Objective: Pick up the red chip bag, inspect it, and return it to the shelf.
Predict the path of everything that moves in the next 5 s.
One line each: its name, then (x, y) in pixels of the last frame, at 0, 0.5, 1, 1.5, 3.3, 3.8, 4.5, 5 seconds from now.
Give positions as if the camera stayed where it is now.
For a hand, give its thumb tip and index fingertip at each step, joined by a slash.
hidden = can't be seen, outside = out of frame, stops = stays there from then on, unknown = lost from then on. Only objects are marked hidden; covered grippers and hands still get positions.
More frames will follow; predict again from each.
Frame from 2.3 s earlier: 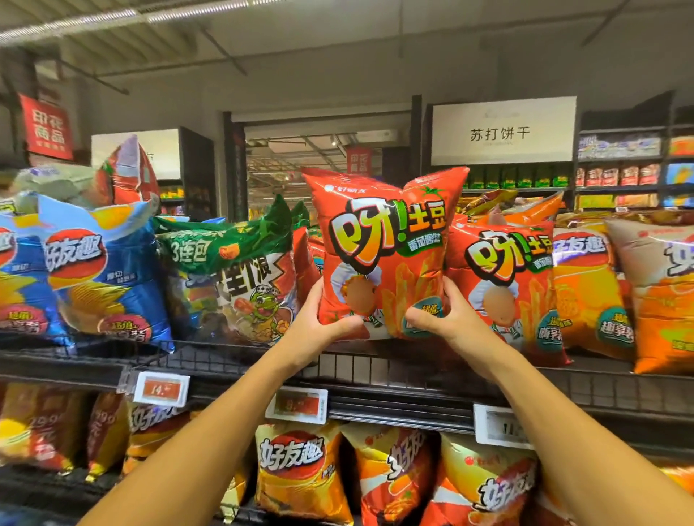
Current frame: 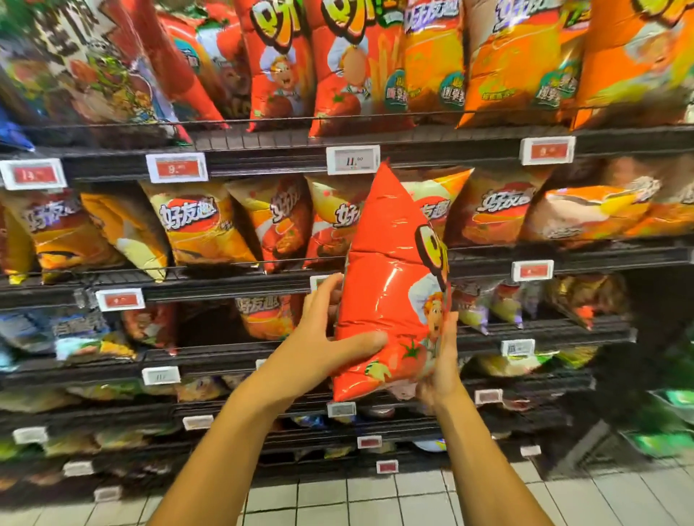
red chip bag: (390, 287) (360, 328) (259, 336) (257, 329) (276, 290) (285, 320) (287, 295) (271, 257)
left hand: (385, 343)/(355, 270) (306, 319)/(335, 328) unknown
right hand: (435, 304)/(398, 304) (406, 322)/(391, 309) (269, 350)/(293, 303) (271, 334)/(285, 303) (311, 315)/(318, 279) unknown

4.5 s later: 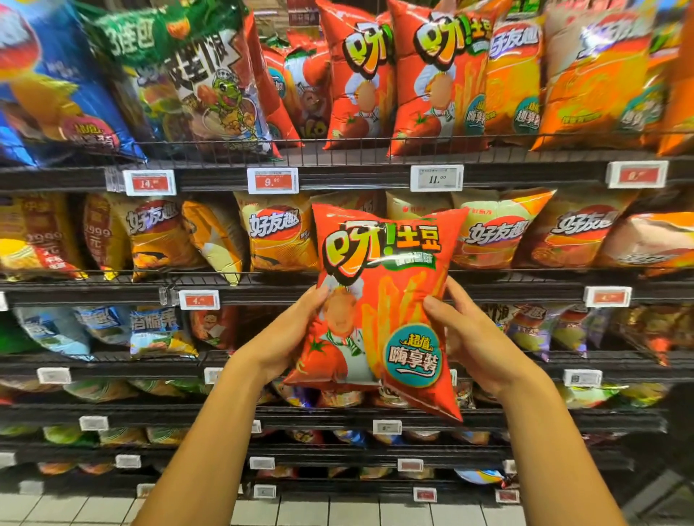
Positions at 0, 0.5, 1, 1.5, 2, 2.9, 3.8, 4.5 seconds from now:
red chip bag: (382, 304) (378, 270) (345, 294) (361, 265) (359, 257) (374, 230) (343, 197) (377, 51)
left hand: (333, 285)/(354, 288) (379, 281)/(355, 241) (314, 294)/(336, 272) (304, 246)/(341, 250) (312, 235)/(326, 236) (299, 205)/(310, 197) (311, 208)/(280, 180) (264, 34)/(254, 10)
right hand: (419, 303)/(414, 278) (419, 275)/(433, 235) (409, 270)/(416, 239) (415, 250)/(410, 235) (410, 242)/(400, 226) (400, 233)/(400, 201) (352, 223)/(363, 198) (365, 61)/(393, 47)

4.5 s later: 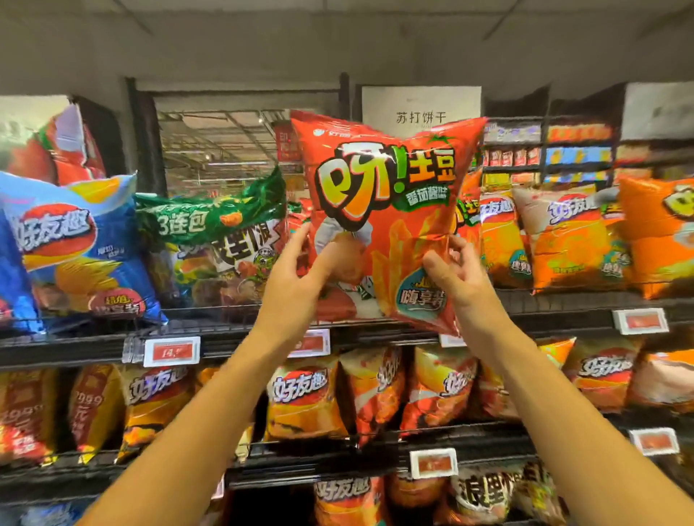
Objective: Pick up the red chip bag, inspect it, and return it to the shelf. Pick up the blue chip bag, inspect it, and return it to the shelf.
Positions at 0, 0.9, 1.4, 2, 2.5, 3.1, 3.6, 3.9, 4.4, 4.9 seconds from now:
red chip bag: (385, 217) (348, 241) (338, 245) (338, 245) (360, 243) (360, 243) hidden hidden hidden hidden
left hand: (337, 248)/(315, 218) (335, 250)/(313, 236) (332, 252)/(311, 241) (333, 249)/(307, 240) (223, 290)/(235, 283) outside outside outside outside outside
right hand: (418, 260)/(428, 238) (388, 252)/(392, 241) (384, 253)/(391, 242) (389, 251)/(403, 235) (311, 278)/(314, 270) (44, 366)/(23, 359) outside outside outside outside

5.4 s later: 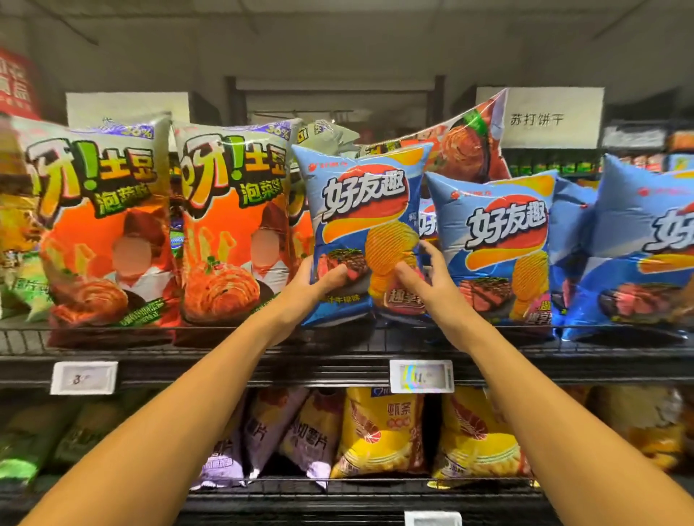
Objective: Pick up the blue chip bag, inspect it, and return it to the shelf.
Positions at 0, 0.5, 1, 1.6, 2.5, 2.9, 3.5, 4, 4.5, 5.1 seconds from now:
blue chip bag: (365, 233) (362, 225) (367, 236) (365, 224) (369, 232) (383, 246) (339, 240) (332, 247) (362, 234) (362, 261)
left hand: (351, 267)/(339, 253) (343, 282)/(333, 259) (347, 279)/(339, 262) (346, 290)/(335, 256) (352, 267)/(324, 229) (349, 274)/(322, 231) (307, 267)/(344, 256) (291, 258)/(341, 251) (322, 272)/(342, 249) (319, 295)/(340, 278)
right hand: (394, 263)/(408, 241) (398, 267)/(391, 257) (404, 269)/(386, 266) (406, 274)/(394, 248) (422, 275)/(417, 263) (423, 259)/(409, 244) (403, 250)/(413, 220) (399, 275)/(398, 233) (391, 273)/(435, 219) (429, 260)/(401, 248)

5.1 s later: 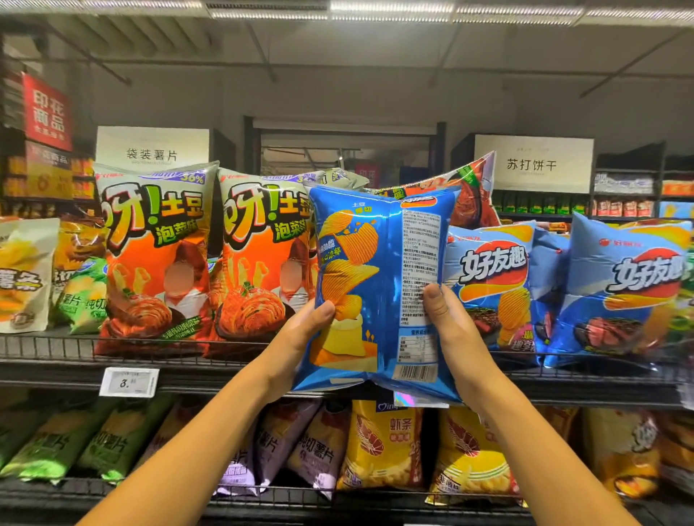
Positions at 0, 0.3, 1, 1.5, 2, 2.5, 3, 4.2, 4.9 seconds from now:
blue chip bag: (376, 290) (377, 358) (372, 506) (361, 472) (394, 461) (420, 464) (396, 388) (396, 334) (385, 330)
left hand: (345, 313)/(356, 303) (343, 387)/(350, 365) outside/(333, 522) outside/(327, 478) (333, 500)/(326, 460) (370, 480)/(377, 465) (390, 470)/(342, 400) (322, 365)/(342, 340) (314, 345)/(343, 342)
right hand: (427, 291)/(406, 281) (428, 368)/(409, 348) outside/(417, 490) outside/(428, 485) outside/(438, 466) (463, 510)/(406, 478) (441, 481)/(443, 433) (479, 362)/(456, 349) (455, 347)/(437, 338)

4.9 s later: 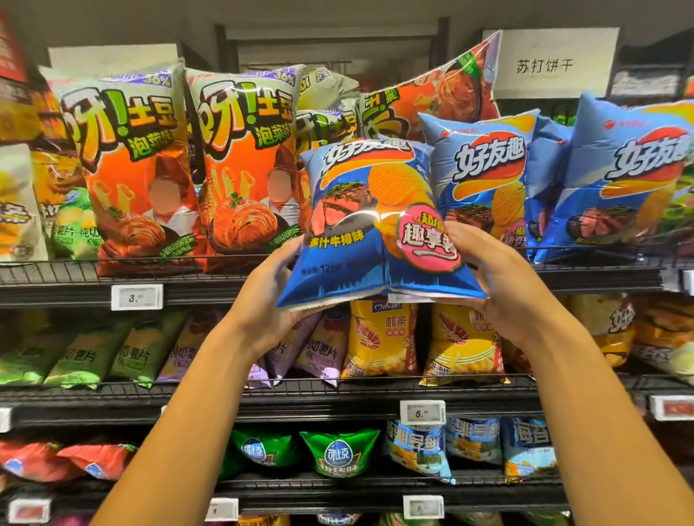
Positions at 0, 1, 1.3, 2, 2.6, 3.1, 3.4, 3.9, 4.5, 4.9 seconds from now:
blue chip bag: (374, 222) (386, 210) (387, 218) (386, 197) (367, 159) (351, 202) (369, 185) (373, 191) (375, 204) (369, 201)
left hand: (304, 240)/(333, 236) (329, 286)/(341, 225) (328, 272)/(339, 241) (347, 283)/(346, 211) (349, 174)/(353, 167) (311, 193)/(355, 196) (329, 210)/(352, 206) (339, 215)/(348, 199) (343, 242)/(342, 208) (313, 200)/(338, 206)
right hand: (443, 233)/(426, 228) (414, 284)/(415, 222) (418, 278)/(414, 228) (444, 242)/(429, 203) (428, 187)/(415, 160) (411, 224)/(409, 185) (400, 237)/(433, 178) (404, 242)/(429, 184) (401, 272)/(417, 205) (408, 250)/(405, 211)

